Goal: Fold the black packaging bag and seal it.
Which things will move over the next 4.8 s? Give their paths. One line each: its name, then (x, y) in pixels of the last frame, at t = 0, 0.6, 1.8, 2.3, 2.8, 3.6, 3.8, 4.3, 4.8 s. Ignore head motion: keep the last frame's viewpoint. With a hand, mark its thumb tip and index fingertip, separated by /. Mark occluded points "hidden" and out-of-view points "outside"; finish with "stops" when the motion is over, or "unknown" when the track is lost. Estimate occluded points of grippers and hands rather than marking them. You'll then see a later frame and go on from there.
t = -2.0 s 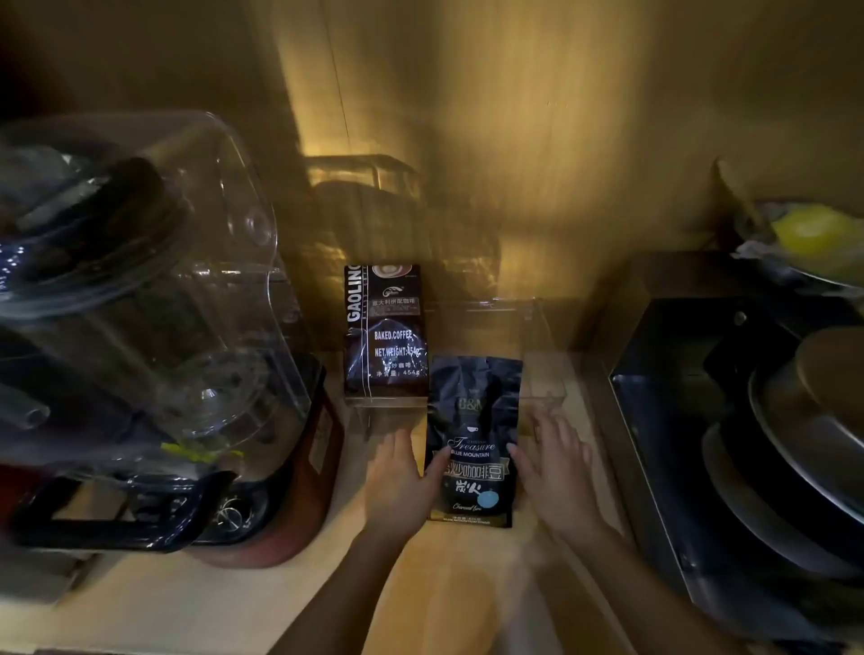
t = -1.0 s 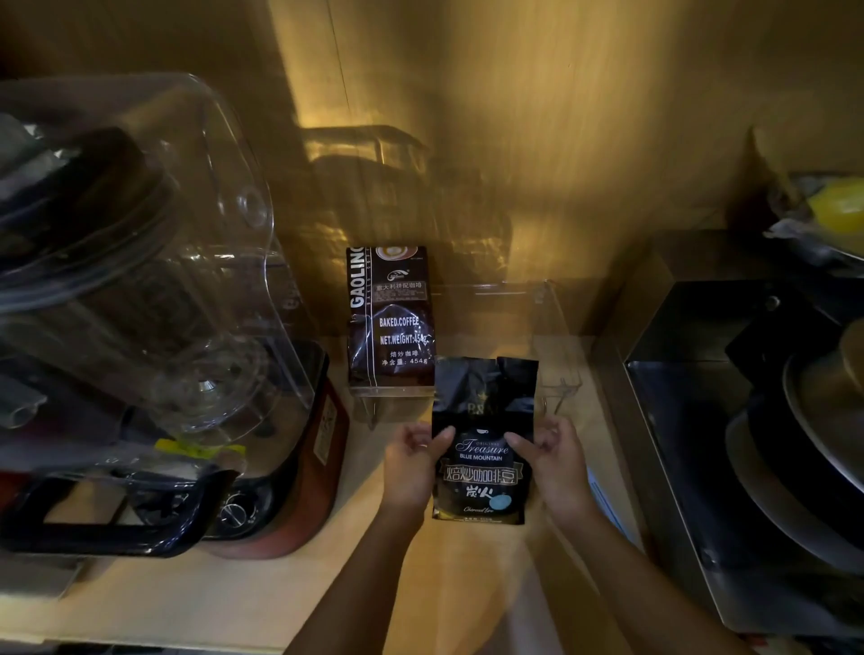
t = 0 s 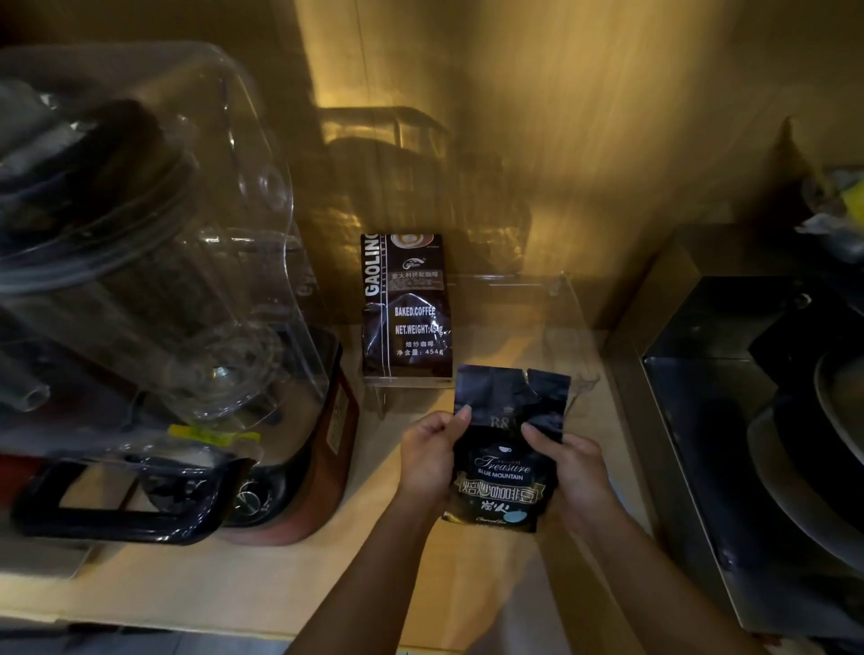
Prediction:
black coffee bag: (504, 448) (492, 441) (486, 432) (484, 433) (466, 440) (476, 444) (478, 438) (491, 439) (507, 452)
left hand: (469, 410)/(470, 432) (473, 440)/(464, 432) (456, 439)/(459, 423) (446, 428)/(456, 422) (447, 421)/(449, 419) (453, 419)/(460, 422) (456, 410)/(461, 415) (485, 414)/(491, 407) (503, 414)/(503, 419)
right hand: (516, 432)/(513, 428) (512, 445)/(518, 444) (514, 412)/(512, 418) (530, 404)/(531, 402) (482, 426)/(478, 424) (488, 411)/(502, 427) (504, 410)/(499, 416) (505, 403)/(509, 417) (530, 409)/(531, 423)

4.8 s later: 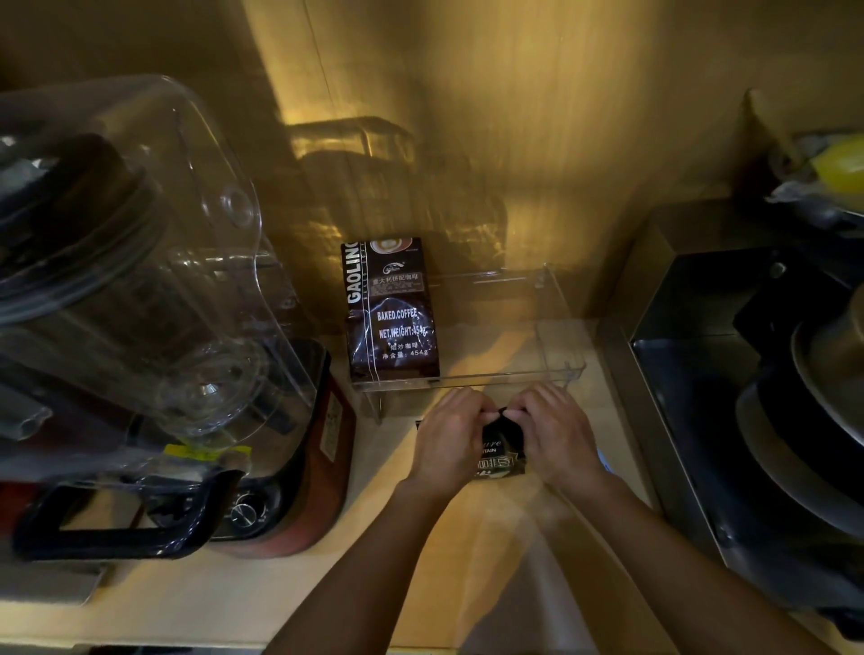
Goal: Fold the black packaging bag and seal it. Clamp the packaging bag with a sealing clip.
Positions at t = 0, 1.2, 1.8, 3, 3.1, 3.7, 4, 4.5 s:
black coffee bag: (494, 446) (485, 450) (480, 451) stops
left hand: (489, 409)/(489, 414) (472, 413)/(455, 423) (453, 406)/(431, 419) (424, 412)/(425, 420) (424, 410)/(426, 417) (438, 408)/(432, 408) (516, 403)/(515, 405) (498, 406)/(506, 412)
right hand: (512, 401)/(517, 415) (496, 415)/(500, 423) (494, 410)/(498, 414) (500, 415)/(523, 416) (509, 409)/(522, 414) (523, 397)/(531, 408) (518, 405)/(523, 410) (585, 459)/(605, 449)

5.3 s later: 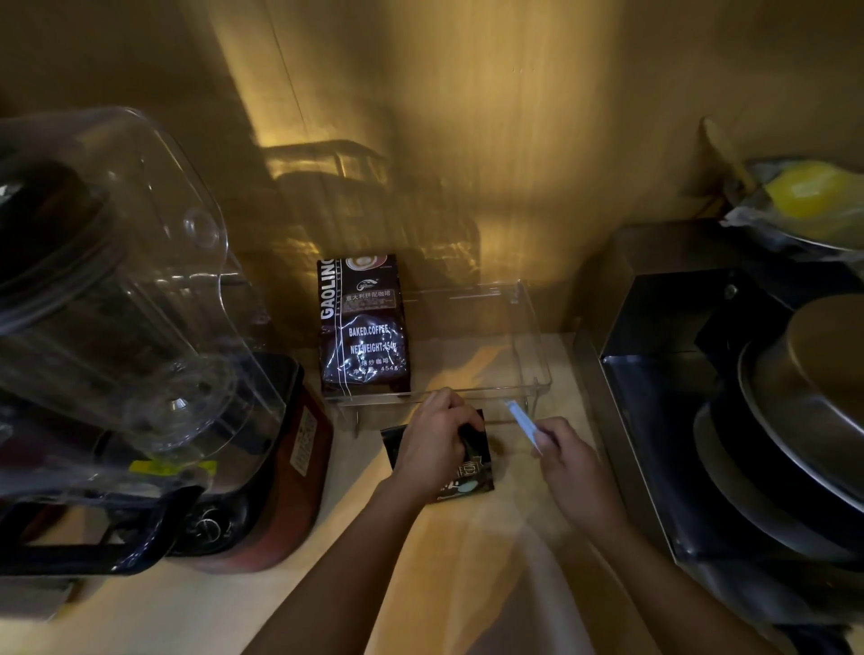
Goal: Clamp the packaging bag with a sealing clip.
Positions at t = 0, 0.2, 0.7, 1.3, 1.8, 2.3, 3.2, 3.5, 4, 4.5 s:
light blue sealing clip: (531, 431) (521, 442) (506, 454) (525, 413) (515, 421) (497, 419) (487, 420) (472, 425) (473, 428) (435, 436)
left hand: (448, 426)/(480, 420) (494, 432)/(495, 410) (475, 419)/(478, 424) (462, 411)/(468, 401) (460, 415)/(467, 415) (460, 415)/(472, 417) (452, 432)/(474, 422) (460, 425)/(475, 423) (459, 421)/(474, 422) (469, 421)/(474, 430)
right hand: (536, 433)/(527, 436) (528, 436)/(527, 453) (512, 471)/(501, 443) (535, 439)/(542, 429) (528, 443)/(527, 430) (507, 426)/(488, 390) (497, 422)/(497, 414) (472, 429)/(472, 422) (501, 432)/(504, 418) (475, 438)/(471, 428)

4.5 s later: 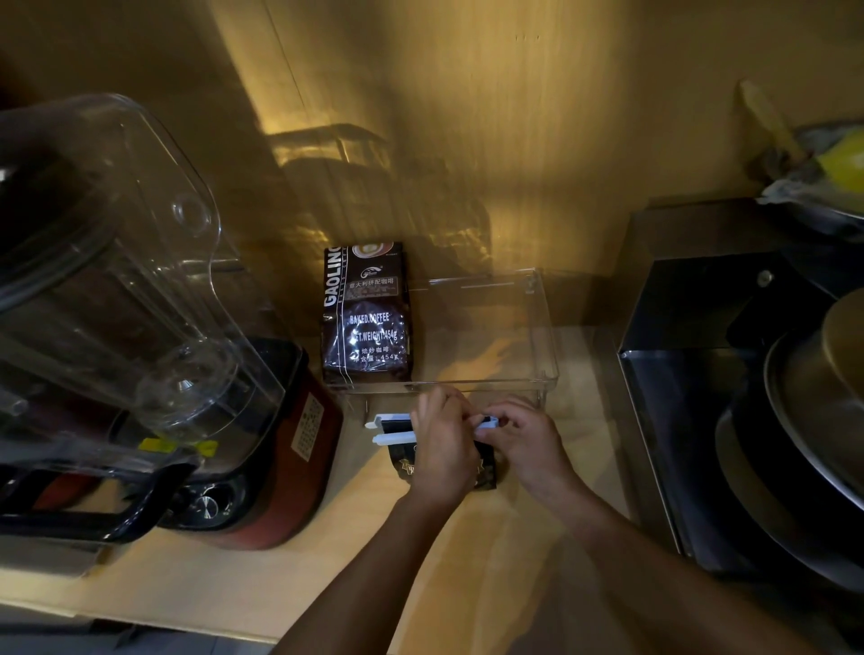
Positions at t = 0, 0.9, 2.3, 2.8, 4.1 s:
left hand: (467, 414)/(472, 424) (445, 403)/(451, 407) (425, 429)/(421, 411) (430, 426)/(421, 416) (422, 427)/(419, 416)
right hand: (473, 432)/(470, 421) (472, 421)/(472, 405) (461, 416)/(459, 402) (452, 420)/(454, 408) (450, 427)/(451, 417)

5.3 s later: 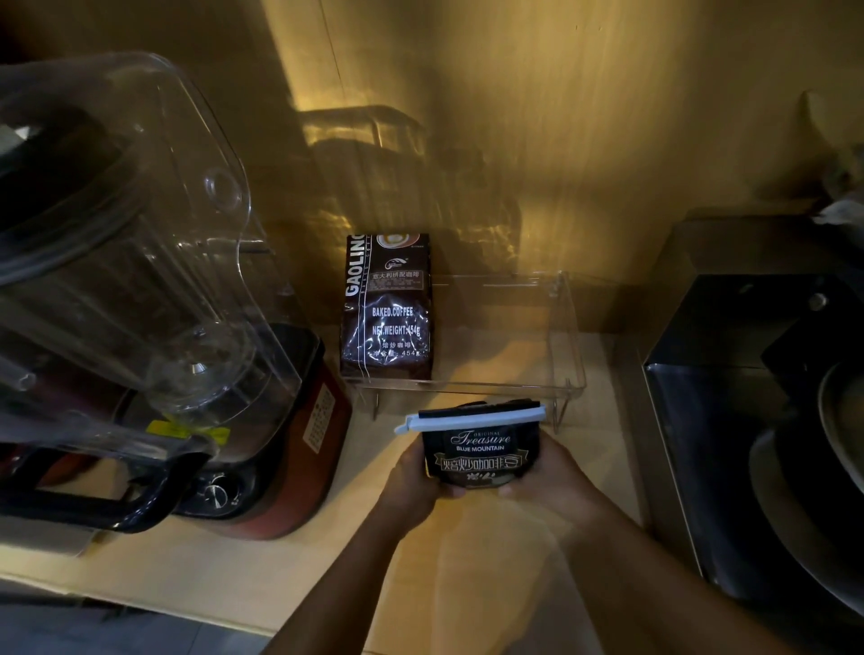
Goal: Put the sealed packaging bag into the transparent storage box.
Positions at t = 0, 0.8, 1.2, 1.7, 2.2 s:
black coffee bag: (481, 447) (524, 325) (516, 308) (515, 257) (514, 248)
light blue sealing clip: (473, 420) (522, 280) (509, 264) (509, 214) (510, 206)
left hand: (460, 497)/(450, 437) (489, 377)/(474, 320) (507, 351)/(468, 304) (503, 293)/(472, 252) (499, 279)/(460, 243)
right hand: (500, 500)/(497, 434) (530, 387)/(538, 324) (528, 367)/(551, 305) (525, 306)/(553, 260) (526, 304)/(548, 274)

